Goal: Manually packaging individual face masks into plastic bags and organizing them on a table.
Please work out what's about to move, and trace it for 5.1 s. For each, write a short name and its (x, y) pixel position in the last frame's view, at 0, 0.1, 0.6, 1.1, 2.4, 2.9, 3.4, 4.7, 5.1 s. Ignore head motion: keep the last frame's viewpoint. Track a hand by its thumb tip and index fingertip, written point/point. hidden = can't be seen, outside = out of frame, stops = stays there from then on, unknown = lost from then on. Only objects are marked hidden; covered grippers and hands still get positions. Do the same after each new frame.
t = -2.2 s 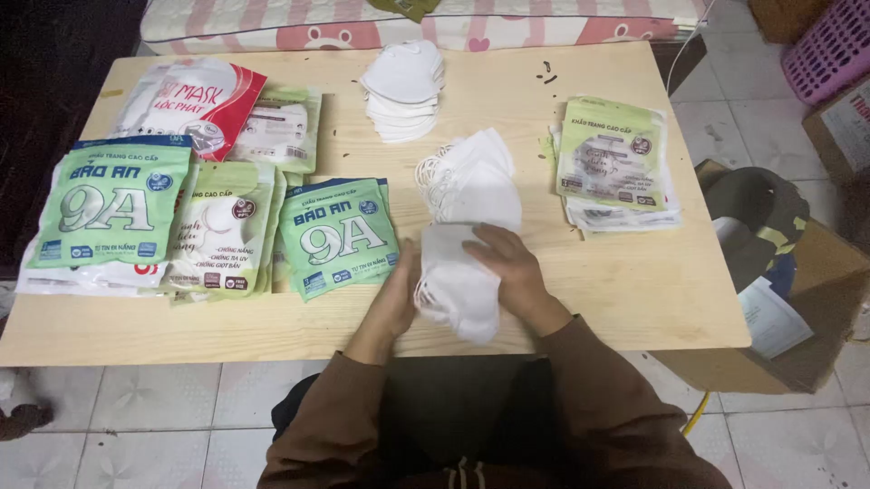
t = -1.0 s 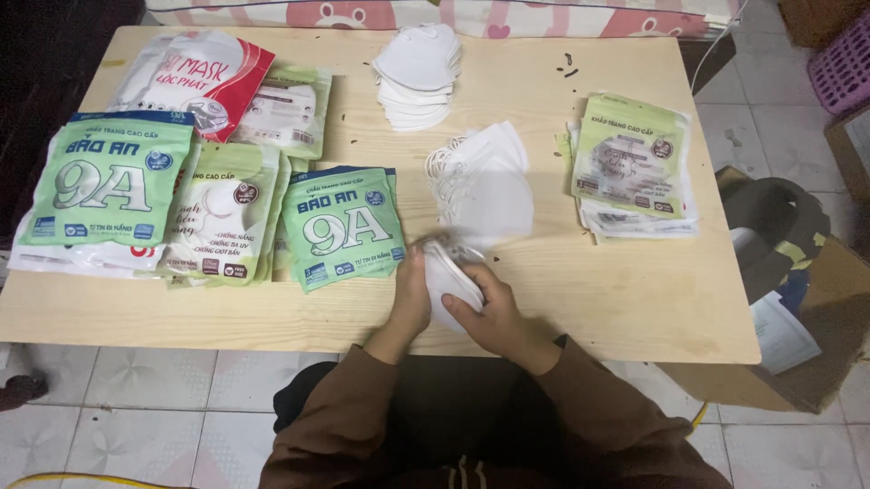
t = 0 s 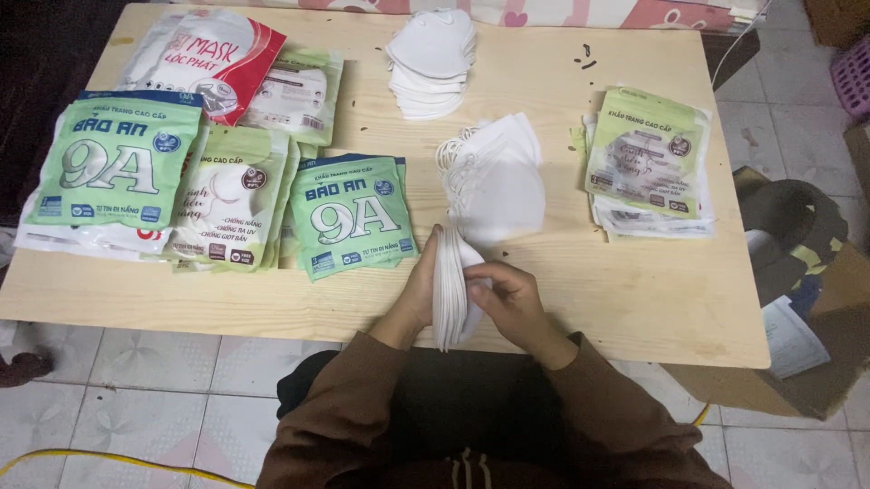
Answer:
left hand: (443, 236)/(473, 252) (438, 235)/(468, 250) (441, 229)/(473, 243) (443, 233)/(476, 246) (447, 222)/(473, 235) (449, 211)/(481, 227) (447, 219)/(475, 233) stops
right hand: (471, 285)/(463, 274) (465, 286)/(462, 273) (473, 283)/(458, 276) (467, 285)/(465, 273) (480, 278)/(469, 278) (473, 283)/(464, 256) (463, 290)/(465, 268) (461, 299)/(467, 274) (476, 280)/(468, 263)

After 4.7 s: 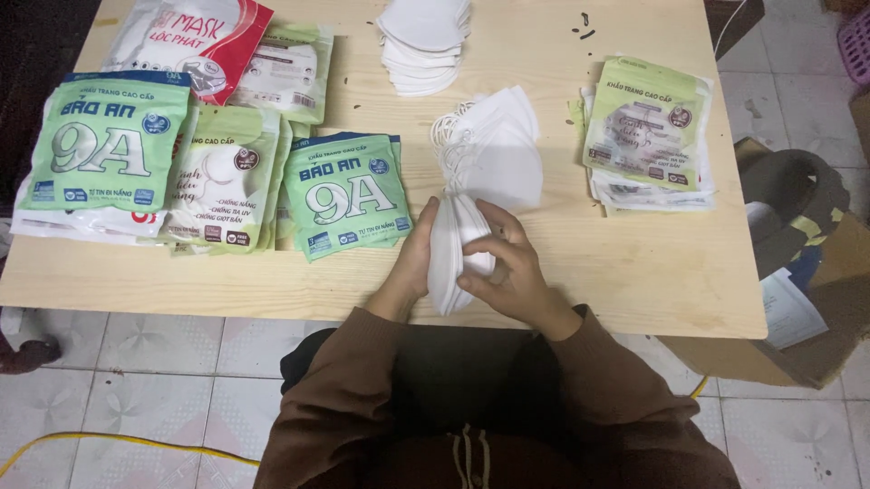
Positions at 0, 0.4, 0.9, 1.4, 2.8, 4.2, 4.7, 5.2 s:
stack of white face masks: (455, 253) (456, 252) (459, 253) (460, 253) (480, 229) (329, 172) (445, 213) (568, 272)
light green plastic mask bag: (646, 124) (646, 124) (646, 124) (646, 124) (646, 124) (507, 199) (509, 199) (487, 203)
left hand: (439, 195)/(469, 207) (440, 194)/(470, 209) (442, 197)/(470, 213) (443, 195)/(471, 211) (471, 241)/(453, 220) (363, 188)/(351, 175) (479, 234)/(456, 210) (514, 272)/(501, 217)
right hand: (456, 277)/(462, 252) (471, 258)/(463, 240) (475, 253)/(470, 223) (472, 256)/(467, 232) (507, 247)/(505, 224) (502, 119)/(495, 120) (472, 227)/(471, 213) (595, 287)/(599, 264)

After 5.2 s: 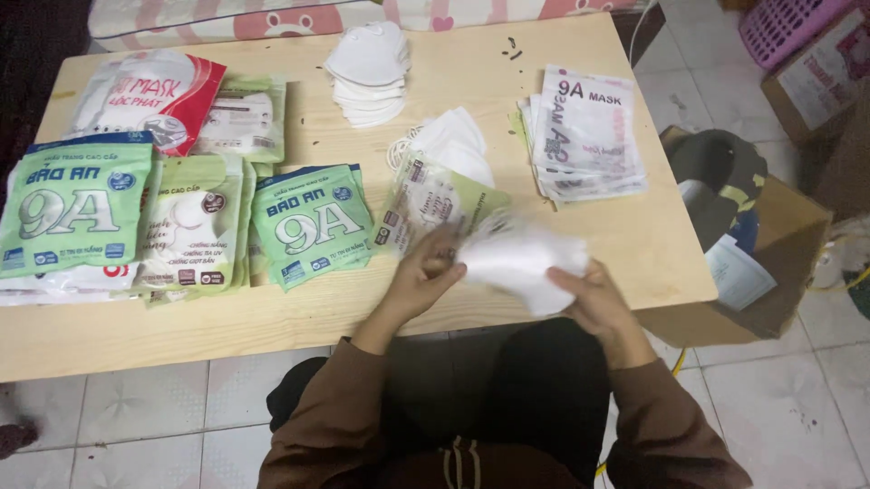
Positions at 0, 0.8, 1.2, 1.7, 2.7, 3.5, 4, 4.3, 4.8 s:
stack of white face masks: (523, 265) (584, 268) (585, 272) (526, 264) (492, 264) (477, 348) (421, 285) (335, 234) (302, 229)
light green plastic mask bag: (438, 211) (440, 215) (438, 229) (438, 248) (476, 253) (487, 338) (420, 271) (334, 227) (302, 223)
left hand: (471, 268)/(453, 223) (482, 256)/(479, 230) (475, 263)/(474, 244) (491, 267)/(483, 248) (527, 279)/(536, 251) (480, 325)/(478, 304) (392, 262)/(372, 243) (359, 289)/(319, 274) (357, 302)/(337, 286)
right hand: (549, 273)/(550, 253) (602, 284)/(608, 265) (606, 285)/(609, 262) (551, 272)/(551, 253) (520, 271)/(519, 262) (492, 291)/(491, 264) (427, 288)/(427, 274) (316, 245)/(348, 225) (284, 218)/(329, 193)

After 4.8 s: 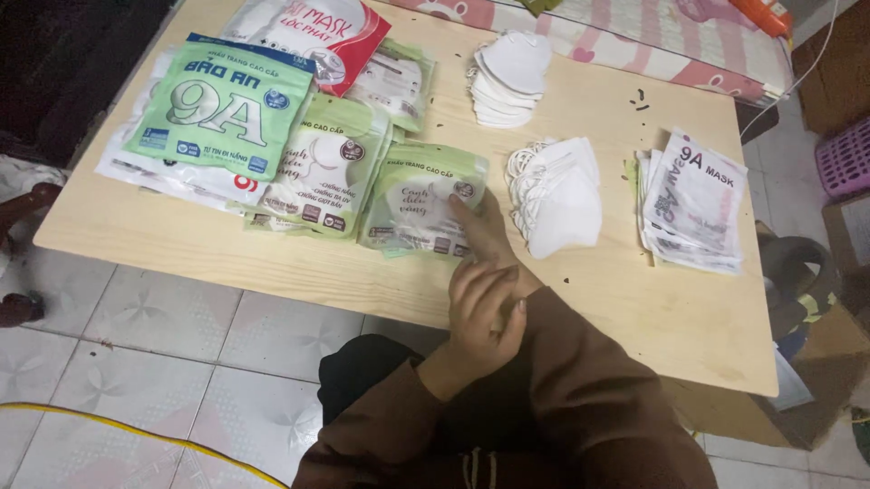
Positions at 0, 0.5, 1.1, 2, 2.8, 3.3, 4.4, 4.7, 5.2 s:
stack of white face masks: hidden hidden (560, 213) (538, 264) (533, 268) stops
white face mask: hidden hidden hidden (586, 188) (582, 198) (567, 256) (542, 268) stops
left hand: (524, 297)/(520, 276) (522, 298)/(518, 277) (546, 257)/(547, 237) (521, 233)/(532, 231) (516, 231)/(525, 231) (504, 224)/(517, 227) (503, 226)/(516, 231) (508, 230)/(518, 229) (512, 231)/(518, 227)
right hand: (430, 189)/(464, 180) (456, 203)/(487, 199) (576, 221)/(615, 194) (561, 234)/(558, 223) (608, 201)/(622, 193) (586, 226)/(596, 207) (558, 235)/(559, 226) (574, 211)/(585, 199) (591, 202)/(614, 187)

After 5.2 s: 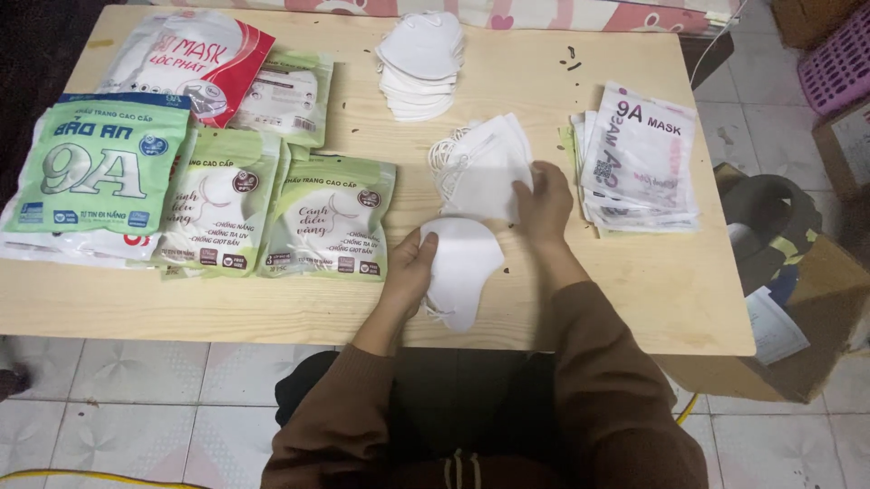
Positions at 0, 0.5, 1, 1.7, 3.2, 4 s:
white face mask: (489, 177) (494, 180) (520, 220) (464, 269) stops
right hand: (517, 183)/(537, 163) (541, 176)/(548, 173) (566, 177)/(566, 166) (473, 228)/(474, 210) (464, 237)/(466, 226) (505, 195)/(543, 162)

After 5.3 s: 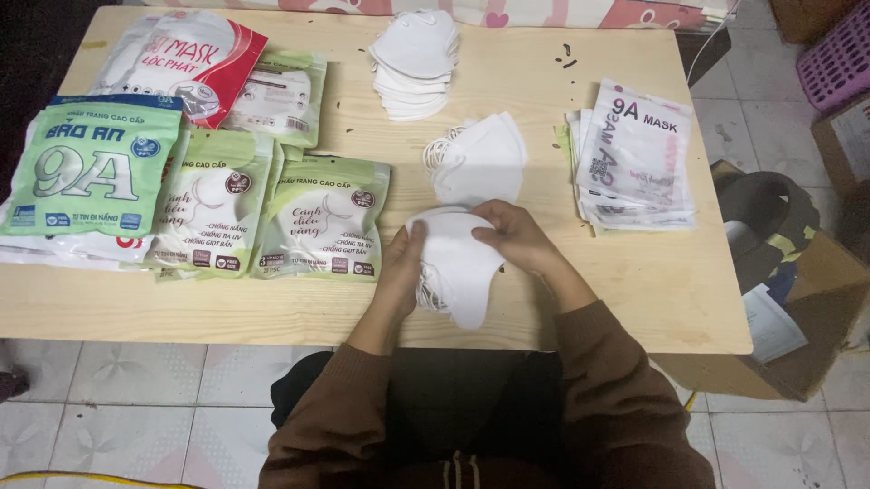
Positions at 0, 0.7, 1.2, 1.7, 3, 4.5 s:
stack of white face masks: (455, 266) (455, 264) (447, 273) (452, 263) (454, 267) (475, 232)
white face mask: (483, 163) (483, 164) (480, 222) (455, 261) (454, 267) hidden
white face mask: hidden hidden (484, 151) (484, 151) (496, 165) (479, 234)
left hand: (419, 222)/(431, 217) (430, 234)/(431, 222) (422, 230)/(420, 219) (430, 233)/(427, 221) (428, 234)/(424, 223) (432, 230)/(450, 218)
right hand: (474, 232)/(471, 215) (506, 184)/(533, 157) (504, 201)/(509, 192) (476, 215)/(479, 211) (535, 143)/(541, 138) (464, 272)/(481, 241)

